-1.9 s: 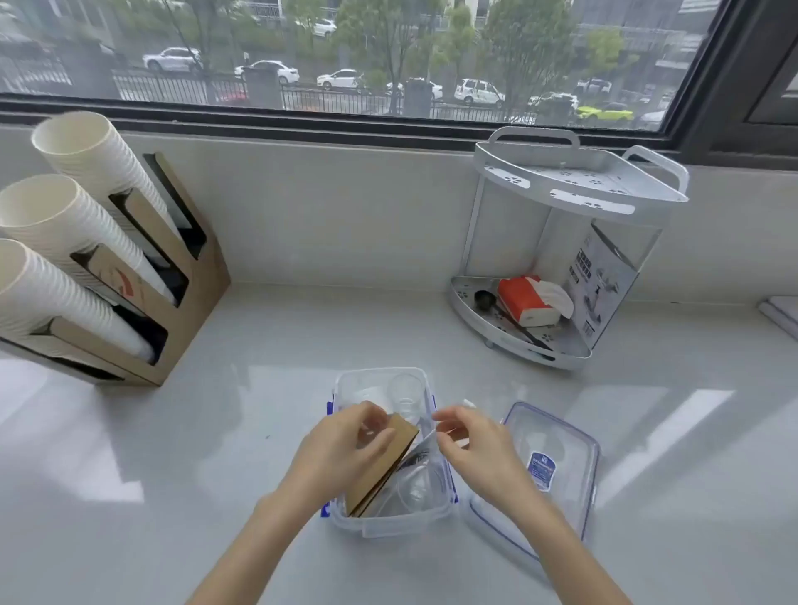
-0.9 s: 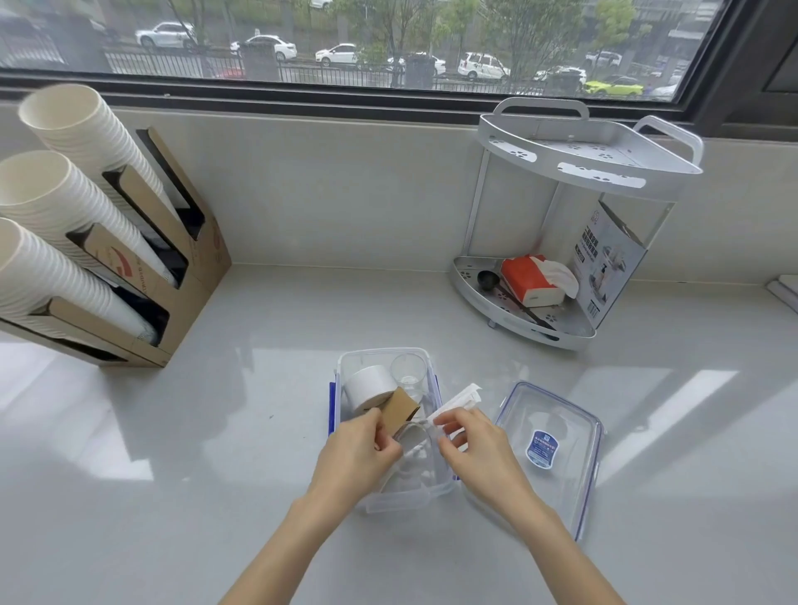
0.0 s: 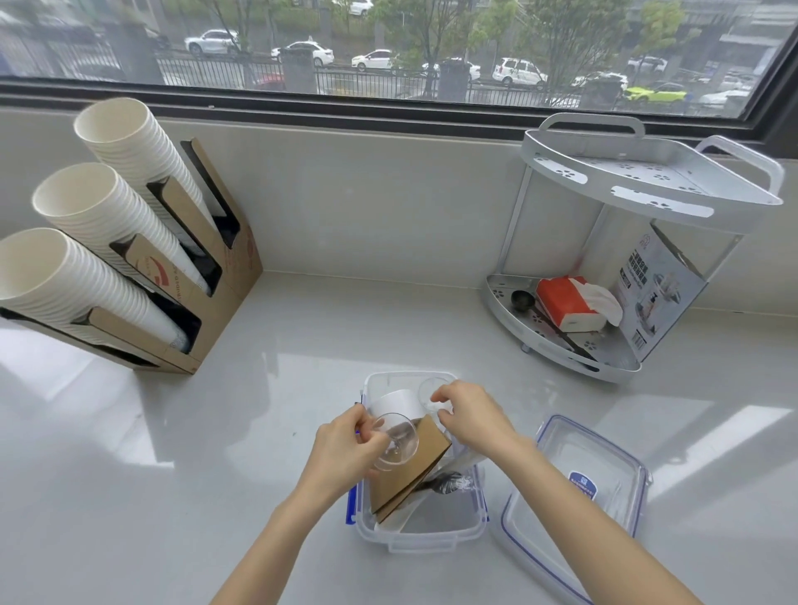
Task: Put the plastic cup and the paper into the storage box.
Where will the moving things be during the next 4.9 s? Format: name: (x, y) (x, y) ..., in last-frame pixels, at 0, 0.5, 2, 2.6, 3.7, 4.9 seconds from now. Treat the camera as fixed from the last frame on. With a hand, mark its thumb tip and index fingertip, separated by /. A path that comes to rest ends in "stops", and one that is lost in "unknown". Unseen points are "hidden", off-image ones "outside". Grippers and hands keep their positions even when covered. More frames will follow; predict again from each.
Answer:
clear plastic cup: (394, 440) (409, 433) (386, 420) (389, 419) (399, 426) (361, 426)
brown paper sleeves: (409, 470) (409, 470) (409, 470) (409, 470) (409, 470) (392, 469)
left hand: (376, 433)/(363, 440) (413, 444)/(404, 407) (397, 429)/(380, 400) (399, 431)/(383, 402) (416, 443)/(404, 396) (375, 427)/(348, 391)
right hand: (447, 402)/(432, 391) (453, 387)/(436, 385) (454, 439)/(444, 439) (456, 407)/(444, 401) (423, 396)/(406, 389) (397, 457)/(381, 450)

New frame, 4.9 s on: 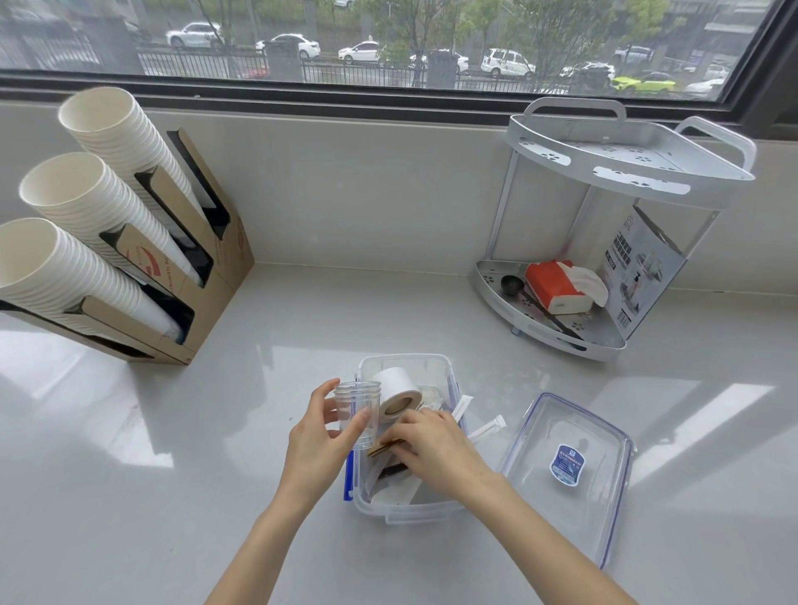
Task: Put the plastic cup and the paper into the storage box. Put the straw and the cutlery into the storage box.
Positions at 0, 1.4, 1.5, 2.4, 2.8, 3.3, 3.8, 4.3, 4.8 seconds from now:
clear plastic cup: (355, 404) (328, 399) (328, 399) (326, 402) (342, 409) (369, 421) (354, 418) stops
brown paper sleeves: (387, 445) (380, 449) (378, 448) (352, 450) (349, 476) stops
bunch of wrapped white straws: (464, 422) (464, 422) (464, 422) (464, 422) (464, 422) (410, 457) (413, 427) (418, 400) (412, 408)
wrapped black plastic fork: (393, 470) (393, 470) (393, 470) (393, 470) (393, 470) (393, 466) (401, 436) (408, 420) (414, 403)
left hand: (369, 405)/(342, 372) (341, 392)/(314, 369) (340, 393)/(314, 369) (337, 394)/(311, 369) (353, 397)/(329, 370) (379, 415)/(357, 380) (362, 408)/(341, 382) stops
right hand: (391, 435)/(376, 430) (388, 448)/(376, 449) (385, 449)/(375, 453) (383, 461)/(360, 440) (390, 446)/(365, 437) (418, 463)/(432, 489) (397, 436)/(423, 432) (377, 437)/(441, 399) (409, 441)/(448, 388)

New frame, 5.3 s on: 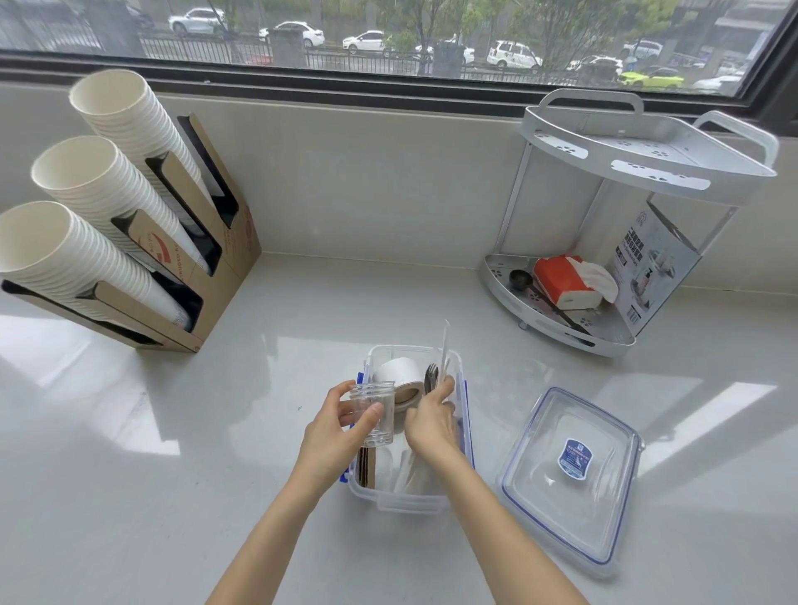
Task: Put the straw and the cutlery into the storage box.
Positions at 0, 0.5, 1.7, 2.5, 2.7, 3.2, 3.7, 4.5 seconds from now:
clear plastic cup: (372, 413) (374, 416) hidden (407, 455) stops
bunch of wrapped white straws: (431, 405) (428, 404) (460, 409) (466, 417) (457, 412) (446, 416) (421, 406) (367, 366)
wrapped black plastic fork: (430, 380) (423, 393) (476, 364) (476, 382) (456, 379) (441, 380) (443, 382) (451, 395)
white plastic spoon: hidden hidden hidden (460, 487) (463, 494) (476, 501) (471, 504) (499, 501)
left hand: (379, 402)/(359, 374) (382, 402)/(361, 375) (417, 445)/(401, 417) (408, 398)/(404, 384) (435, 373)/(445, 387) (434, 371)/(450, 386) (400, 358)/(435, 369) (344, 332)/(352, 335)
right hand: (420, 408)/(451, 374) (418, 431)/(436, 409) (459, 382)/(456, 379) (449, 394)/(434, 384) (432, 391)/(416, 387) (425, 389)/(410, 394) (426, 389)/(403, 400) (442, 402)/(426, 409)

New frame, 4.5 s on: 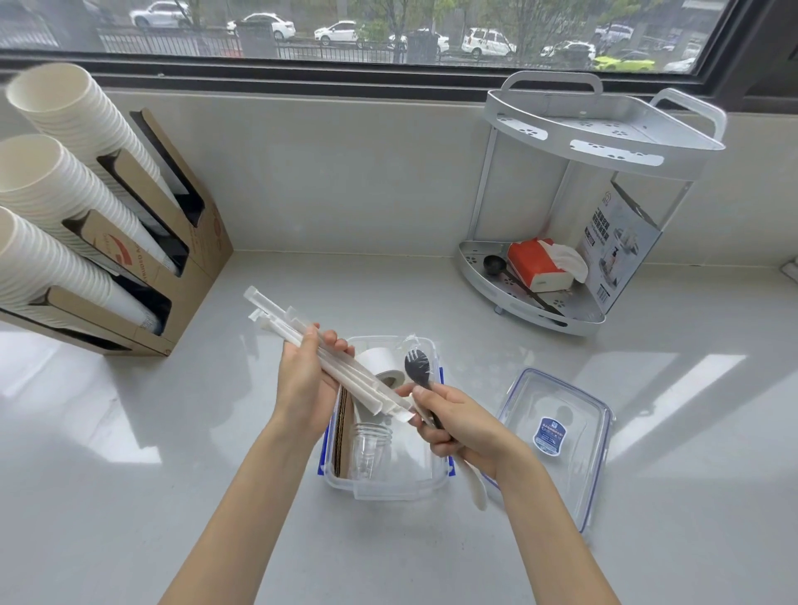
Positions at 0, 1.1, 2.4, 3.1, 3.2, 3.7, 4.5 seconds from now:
bunch of wrapped white straws: (330, 355) (417, 404) (423, 415) (421, 430) (419, 447) stops
wrapped black plastic fork: (421, 380) (442, 344) (475, 357) (480, 359) (482, 356) (483, 353) (433, 347)
white plastic spoon: (471, 480) (480, 442) (483, 455) (458, 440) (452, 432) (437, 399) (364, 348)
left hand: (311, 324)/(319, 327) (436, 391)/(444, 400) (423, 391)/(433, 393) (429, 387)/(430, 387) (427, 382)/(424, 372) (430, 420)/(439, 425) (354, 364)/(368, 365)
right hand: (414, 388)/(397, 396) (412, 367)/(404, 366) (461, 356)/(454, 368) (463, 356)/(446, 353) (461, 351)/(444, 347) (463, 343)/(441, 338) (440, 371)/(441, 365)

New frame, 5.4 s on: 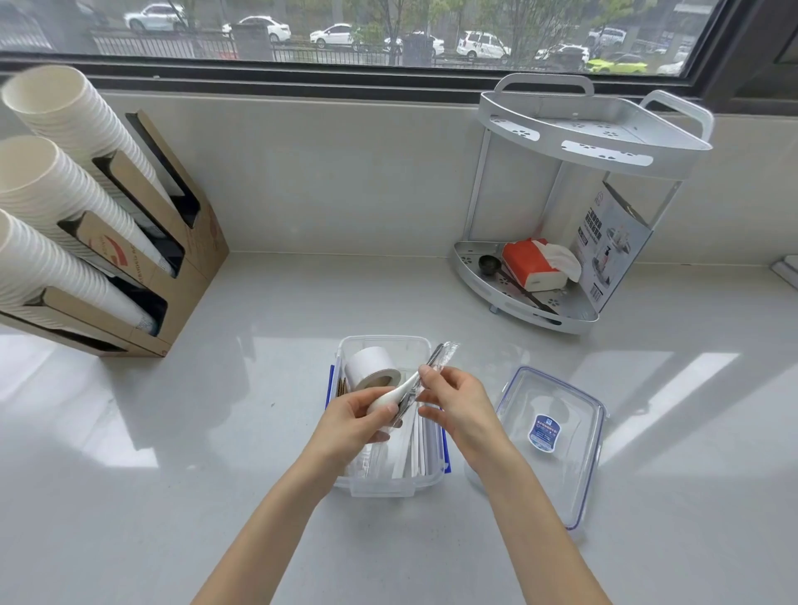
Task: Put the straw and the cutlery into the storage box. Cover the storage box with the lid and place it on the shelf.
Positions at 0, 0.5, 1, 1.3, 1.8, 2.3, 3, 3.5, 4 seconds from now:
wrapped black plastic fork: (420, 382) (405, 399) (406, 408) (407, 413) (409, 422) stops
white plastic spoon: (401, 389) (400, 416) (399, 424) (398, 428) (397, 437) stops
left hand: (396, 403)/(405, 388) (404, 427)/(420, 404) (419, 439)/(433, 433) (421, 438)/(428, 441) (366, 364)/(367, 352) (370, 379)/(369, 342) (378, 384)/(372, 346) (441, 363)/(439, 337) (516, 428)/(495, 421)
right hand: (419, 366)/(415, 372) (403, 394)/(413, 388) (405, 405)/(405, 425) (408, 409)/(405, 425) (390, 373)/(387, 340) (385, 358)/(387, 342) (390, 359)/(393, 355) (476, 352)/(474, 342) (579, 439)/(598, 447)

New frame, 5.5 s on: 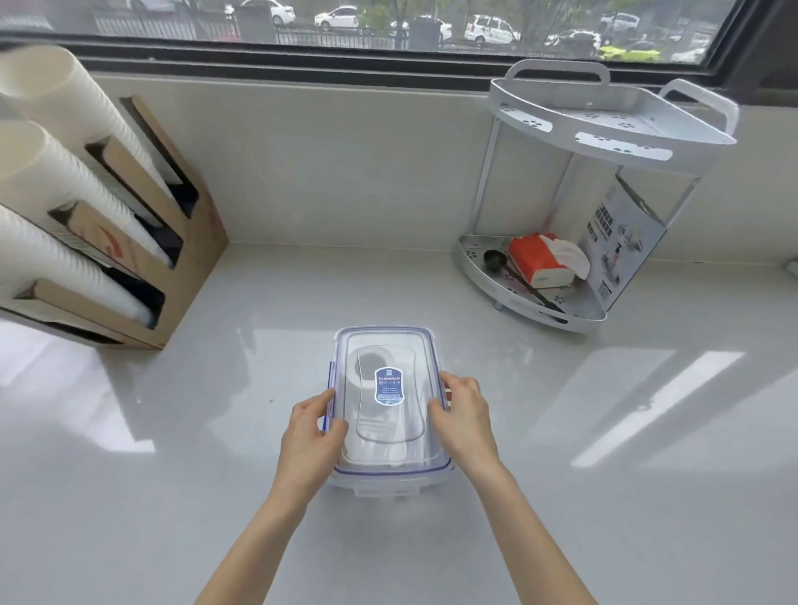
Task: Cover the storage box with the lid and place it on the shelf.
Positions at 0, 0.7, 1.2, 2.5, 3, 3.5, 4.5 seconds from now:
left hand: (335, 414)/(339, 381) (333, 426)/(331, 394) (345, 424)/(332, 394) (343, 424)/(330, 392) (347, 422)/(333, 390) (349, 426)/(328, 410) (347, 419)/(329, 399)
right hand: (438, 394)/(436, 369) (433, 402)/(444, 377) (434, 401)/(437, 393) (430, 403)/(442, 393) (434, 401)/(439, 396) (429, 401)/(439, 388) (420, 417)/(454, 397)

